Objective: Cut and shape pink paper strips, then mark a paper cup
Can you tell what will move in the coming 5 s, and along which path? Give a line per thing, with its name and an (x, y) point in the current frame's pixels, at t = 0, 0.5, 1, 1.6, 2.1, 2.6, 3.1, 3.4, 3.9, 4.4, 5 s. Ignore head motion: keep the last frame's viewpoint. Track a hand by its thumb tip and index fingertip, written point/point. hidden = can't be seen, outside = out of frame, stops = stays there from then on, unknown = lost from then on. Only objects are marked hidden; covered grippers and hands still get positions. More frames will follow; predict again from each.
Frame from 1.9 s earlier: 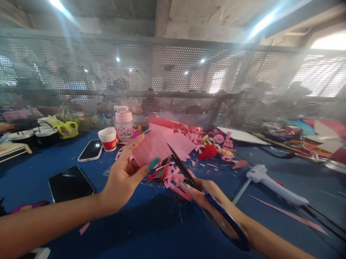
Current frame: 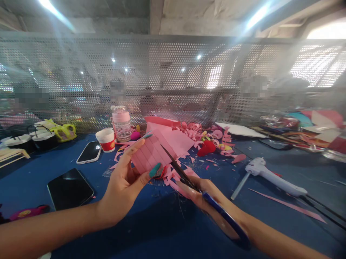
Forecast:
right hand: (186, 190)/(177, 195) (184, 187)/(174, 191) (183, 187)/(176, 195) (181, 186)/(180, 199) (181, 187)/(178, 198) (183, 183)/(184, 201) (184, 185)/(182, 201) (182, 185)/(182, 201) (181, 186)/(186, 202) (177, 185)/(182, 199) (178, 187)/(180, 199)

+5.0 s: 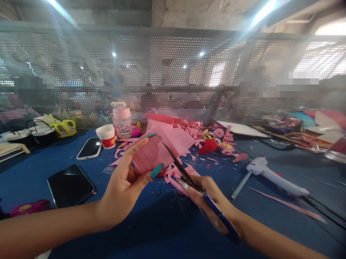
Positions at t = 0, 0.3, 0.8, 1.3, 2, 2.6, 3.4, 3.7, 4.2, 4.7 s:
small lined pink paper: (153, 154) (153, 154) (153, 154) (153, 154) (158, 161) (160, 157) (162, 159) stops
left hand: (153, 169)/(145, 138) (154, 170)/(146, 139) (154, 169)/(145, 137) (152, 169)/(146, 141) (156, 177)/(152, 146) (151, 171)/(154, 157) (150, 170)/(156, 159) stops
right hand: (180, 185)/(182, 197) (178, 186)/(183, 196) (179, 188)/(184, 197) (178, 188)/(186, 197) (182, 189)/(190, 199) (183, 184)/(189, 197) (184, 180)/(192, 196) (184, 182)/(192, 197) stops

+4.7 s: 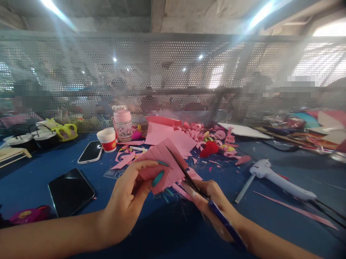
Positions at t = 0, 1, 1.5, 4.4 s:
small lined pink paper: (162, 165) (162, 165) (162, 170) (165, 181)
left hand: (151, 177)/(156, 165) (151, 174)/(151, 158) (156, 177)/(154, 161) (156, 188)/(157, 168)
right hand: (184, 188)/(193, 205) (185, 188)/(188, 202) (185, 185)/(193, 204) (188, 194)/(193, 210)

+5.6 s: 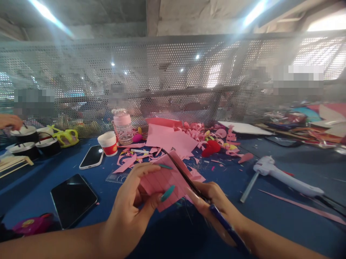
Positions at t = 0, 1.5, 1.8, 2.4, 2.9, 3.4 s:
blue-handled scissors: (207, 201) (216, 190) (217, 178) (212, 195) (210, 201) (211, 200)
small lined pink paper: (165, 181) (160, 172) (158, 168) (154, 159) (156, 169) (156, 169)
left hand: (158, 189)/(159, 169) (159, 176)/(160, 168) unknown
right hand: (183, 194)/(197, 205) (199, 183)/(200, 199) (206, 172)/(207, 190) (193, 190)/(199, 204) (187, 196)/(194, 205) (187, 196)/(191, 204)

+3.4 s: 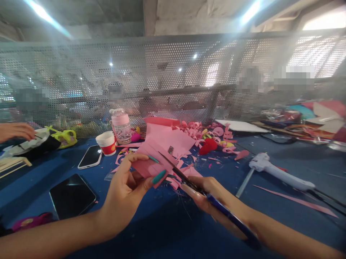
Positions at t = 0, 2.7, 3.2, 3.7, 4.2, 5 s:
right hand: (182, 191)/(187, 199) (183, 191)/(183, 199) (180, 190)/(186, 201) (179, 192)/(188, 200) (179, 193)/(195, 200) (180, 191)/(195, 199)

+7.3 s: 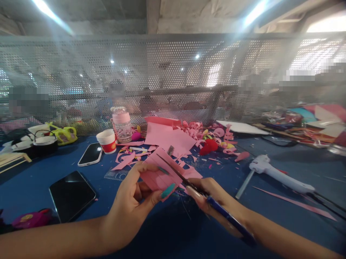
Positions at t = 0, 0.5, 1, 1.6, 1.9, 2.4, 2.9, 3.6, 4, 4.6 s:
left hand: (166, 189)/(158, 170) (166, 189)/(159, 170) (165, 192)/(159, 171) (165, 191)/(158, 173) (165, 192)/(158, 173) (166, 197)/(160, 176) (165, 198)/(160, 176) (165, 196)/(161, 176) stops
right hand: (185, 190)/(191, 203) (183, 194)/(193, 203) (186, 192)/(190, 203) (183, 193)/(192, 205) (178, 195)/(194, 203) (184, 197)/(193, 204) unknown

